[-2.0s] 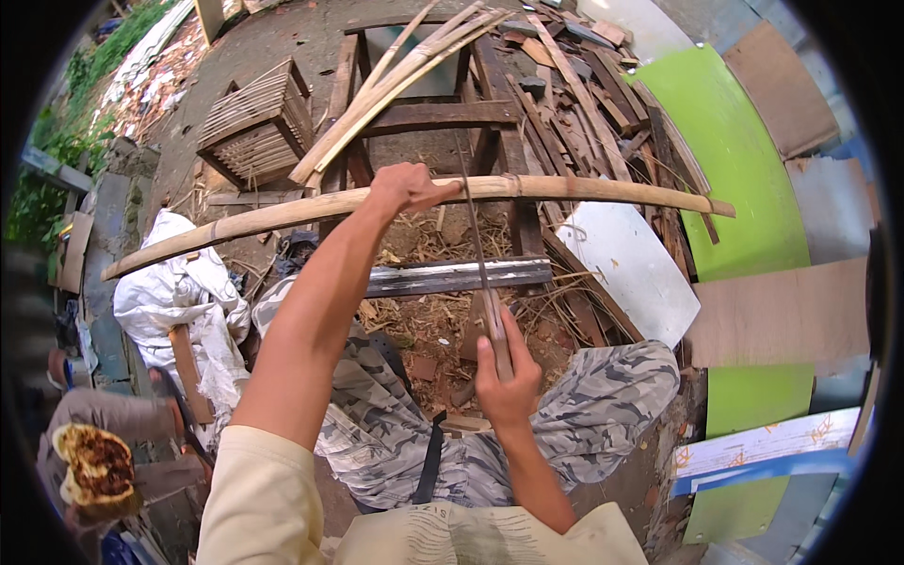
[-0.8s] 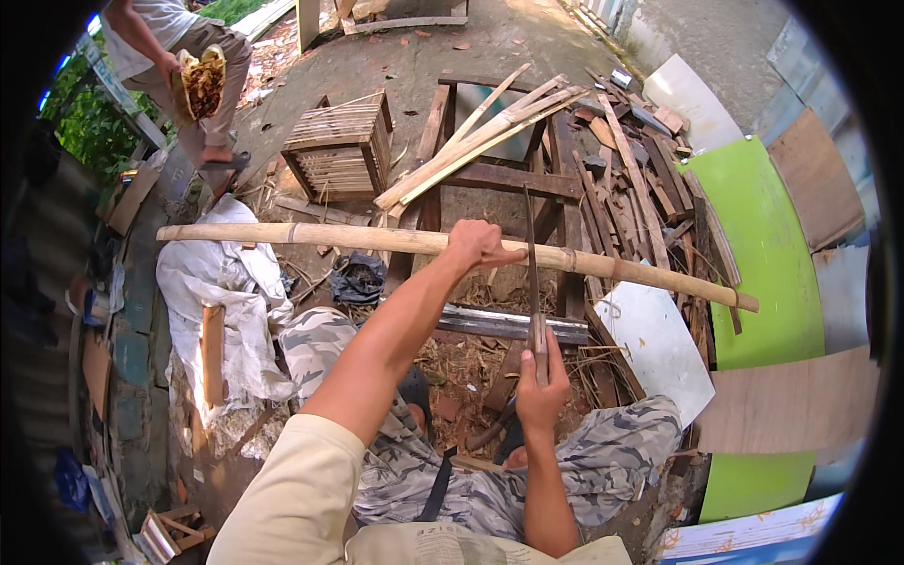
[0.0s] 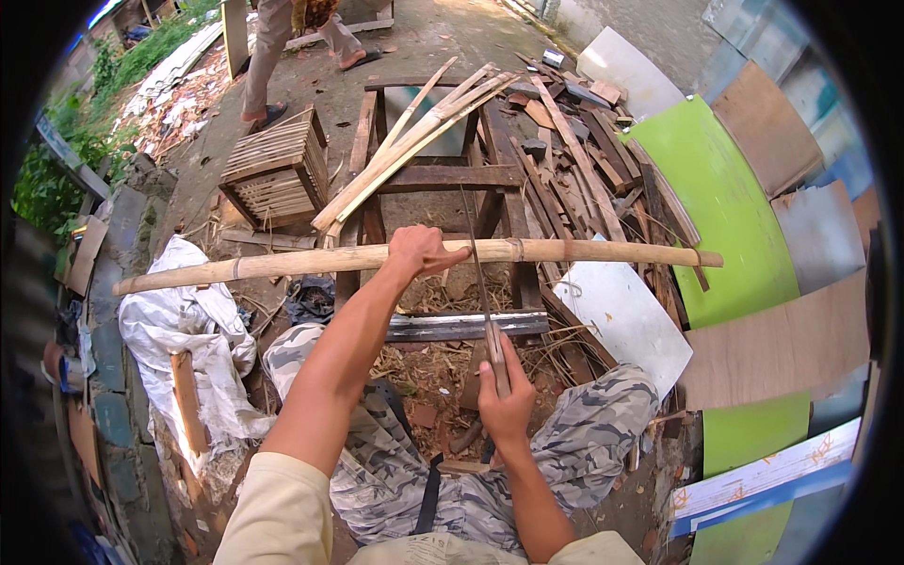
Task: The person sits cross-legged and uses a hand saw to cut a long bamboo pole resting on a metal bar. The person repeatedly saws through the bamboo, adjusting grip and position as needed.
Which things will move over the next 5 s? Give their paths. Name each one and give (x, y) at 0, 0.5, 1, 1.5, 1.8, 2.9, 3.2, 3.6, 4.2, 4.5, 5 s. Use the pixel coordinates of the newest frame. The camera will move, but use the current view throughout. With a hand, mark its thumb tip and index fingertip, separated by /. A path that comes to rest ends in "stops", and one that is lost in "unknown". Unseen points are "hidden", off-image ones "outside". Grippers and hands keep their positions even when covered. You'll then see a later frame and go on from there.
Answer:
hand saw with wooden handle: (487, 311) (488, 297) (485, 287) (482, 279) (489, 351) (487, 293) (491, 362) (485, 340) (485, 360) (478, 307) (482, 325)
left hand: (470, 252)/(422, 261) (469, 248)/(422, 256) (467, 251)/(422, 258) (468, 254)/(423, 260) (470, 253)/(425, 260) (470, 253)/(425, 258) (469, 250)/(424, 258) (466, 251)/(420, 259) (464, 250)/(418, 259) (462, 247)/(416, 256) (458, 235)/(422, 254)
right hand: (486, 370)/(504, 341) (485, 354)/(503, 326) (484, 347)/(503, 318) (480, 342)/(498, 312) (490, 410)/(508, 377) (491, 358)/(507, 324) (491, 421)/(509, 383) (487, 397)/(504, 362) (482, 414)/(501, 379) (478, 363)/(497, 328) (483, 381)/(502, 347)

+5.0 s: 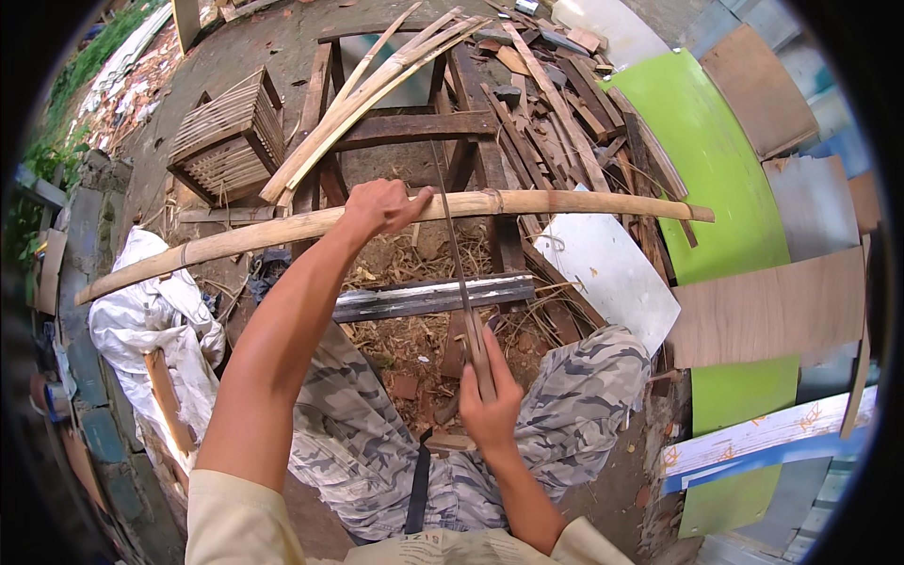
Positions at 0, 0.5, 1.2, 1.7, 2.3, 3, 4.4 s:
hand saw with wooden handle: (465, 297) (469, 318) (464, 249) (459, 225) (457, 249) (469, 295) (465, 279)
right hand: (469, 362)/(488, 322) (474, 383)/(492, 343) (470, 324)/(486, 283) (466, 305)/(482, 262) (462, 311)/(478, 266) (475, 365)/(491, 323) (472, 347)/(487, 305)

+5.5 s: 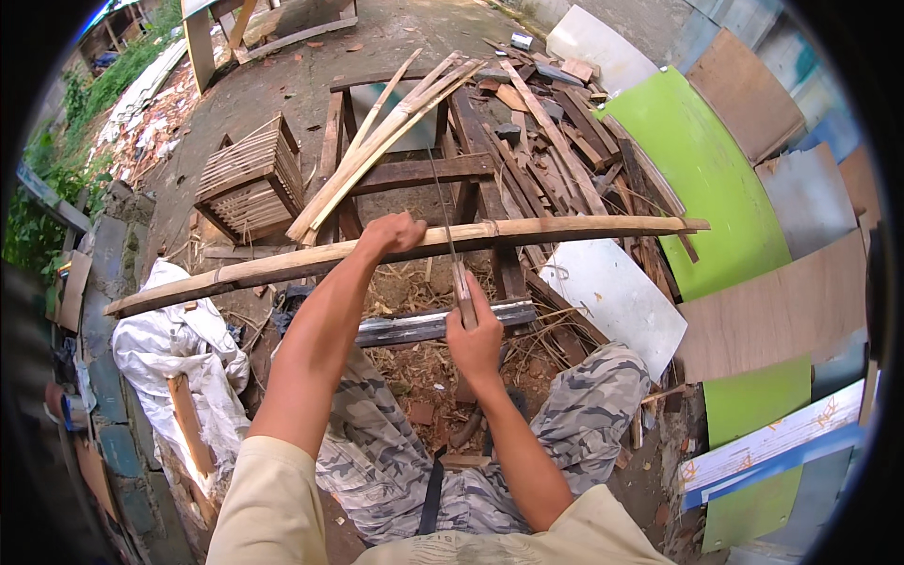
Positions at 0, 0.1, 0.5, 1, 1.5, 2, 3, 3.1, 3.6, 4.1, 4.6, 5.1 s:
hand saw with wooden handle: (455, 258) (460, 306) (455, 263) (459, 282) (465, 293) (463, 298) (492, 317) (488, 312) (484, 316) (486, 332) (478, 345) (470, 308)
left hand: (421, 222)/(400, 235) (418, 224)/(396, 237) (422, 222)/(401, 235) (422, 225)/(401, 241) (422, 230)/(404, 244) (420, 224)/(403, 240) (451, 239)/(421, 254) (447, 235)/(420, 253) (426, 226)/(401, 245) (428, 224)/(401, 242) (434, 221)/(409, 238) (433, 224)/(412, 242)
right hand: (460, 311)/(471, 278) (465, 370)/(476, 333) (462, 319)/(475, 280) (465, 339)/(480, 301) (470, 352)/(485, 315) (469, 355)/(484, 317) (493, 385)/(511, 349) (487, 387)/(507, 347) (492, 378)/(507, 346) (496, 399)/(512, 363) (486, 420)/(504, 382) (475, 369)/(488, 328)

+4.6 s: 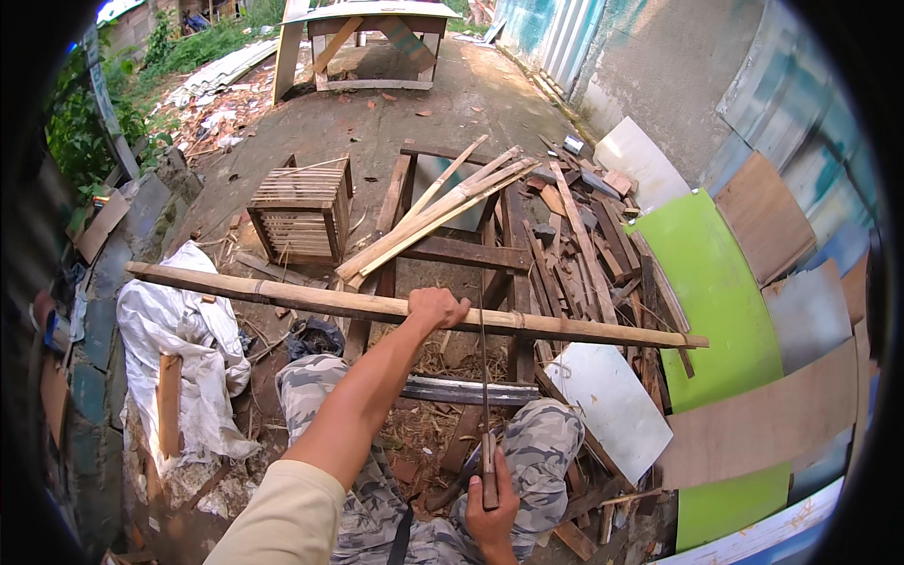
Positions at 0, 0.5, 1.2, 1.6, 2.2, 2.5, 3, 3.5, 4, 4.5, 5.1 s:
hand saw with wooden handle: (486, 412) (486, 380) (483, 361) (485, 364) (485, 368) (484, 398) (487, 389) (487, 368) (482, 374) (486, 379) (484, 367)
left hand: (468, 300)/(441, 309) (467, 302)/(443, 313) (471, 306)/(440, 314) (478, 320)/(444, 319) (476, 323)/(442, 323) (476, 317)/(442, 322) (474, 309)/(443, 319) (478, 328)/(441, 328) (478, 321)/(442, 321) (477, 323)/(442, 325) (477, 314)/(442, 323)
right hand: (477, 478)/(501, 449) (478, 433)/(498, 401) (474, 411)/(493, 375) (475, 418)/(493, 385) (474, 421)/(495, 390) (471, 453)/(495, 423) (488, 441)/(499, 413) (488, 409)/(494, 392) (482, 420)/(491, 400) (488, 420)/(496, 399) (486, 403)/(493, 384)

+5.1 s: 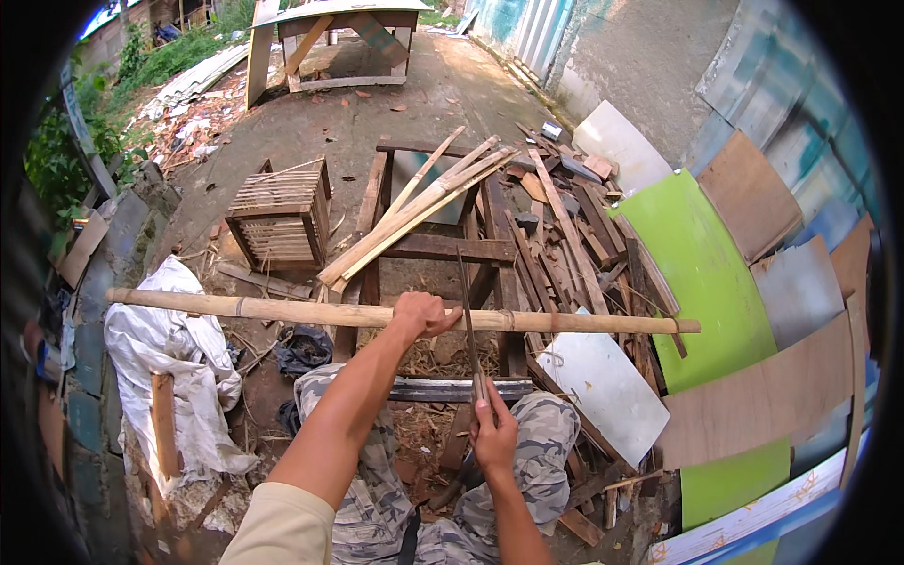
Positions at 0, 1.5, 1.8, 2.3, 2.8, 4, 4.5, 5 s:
hand saw with wooden handle: (475, 364) (476, 409) (470, 357) (471, 354) (471, 345) (479, 426) stops
left hand: (463, 310)/(429, 321) (462, 310)/(425, 322) (455, 308)/(425, 322) (454, 305)/(427, 317) (455, 297)/(429, 310) stops
right hand: (480, 401)/(486, 380) (484, 461)/(488, 439) (473, 397)/(479, 378) (474, 392)/(481, 372) (474, 383)/(480, 363) (482, 470)/(489, 447) (484, 466)/(489, 445) (489, 467)/(492, 443)

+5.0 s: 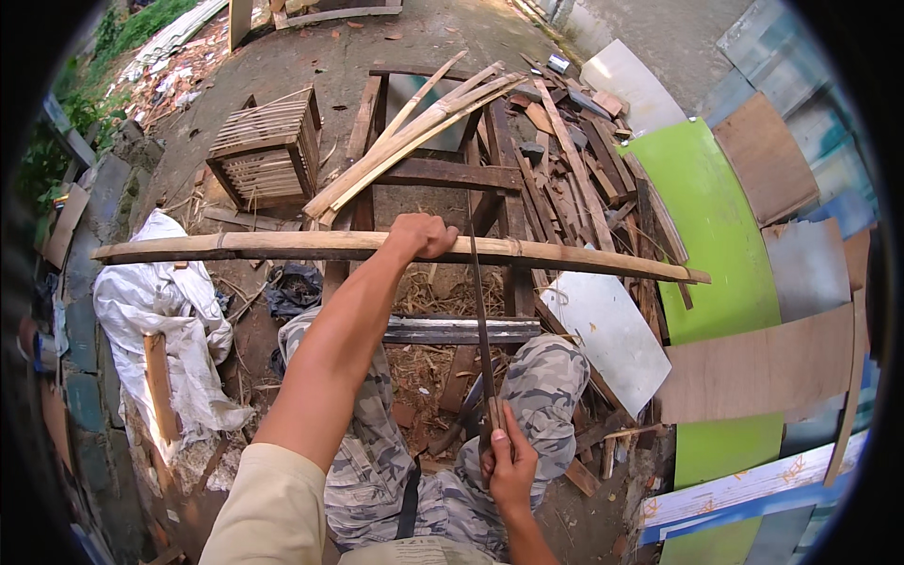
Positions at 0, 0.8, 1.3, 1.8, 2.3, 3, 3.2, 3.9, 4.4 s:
hand saw with wooden handle: (487, 374) (482, 280) (479, 283) (479, 278) (480, 285) (492, 348) (490, 353) (488, 302) (484, 321)
left hand: (454, 224)/(427, 236) (453, 230)/(426, 243) (453, 232)/(428, 245) (455, 233)/(429, 247) (455, 233)/(430, 245) (449, 248)/(423, 242) (437, 251)/(420, 241) (438, 244)/(425, 240) (443, 246)/(425, 239)
right hand: (496, 419)/(499, 391) (487, 324)/(491, 303) (482, 322)/(489, 302) (488, 319)/(491, 299) (484, 327)/(490, 305) (494, 414)/(508, 383) (480, 430)/(507, 390) (488, 367)/(507, 328) (488, 394)/(506, 353)

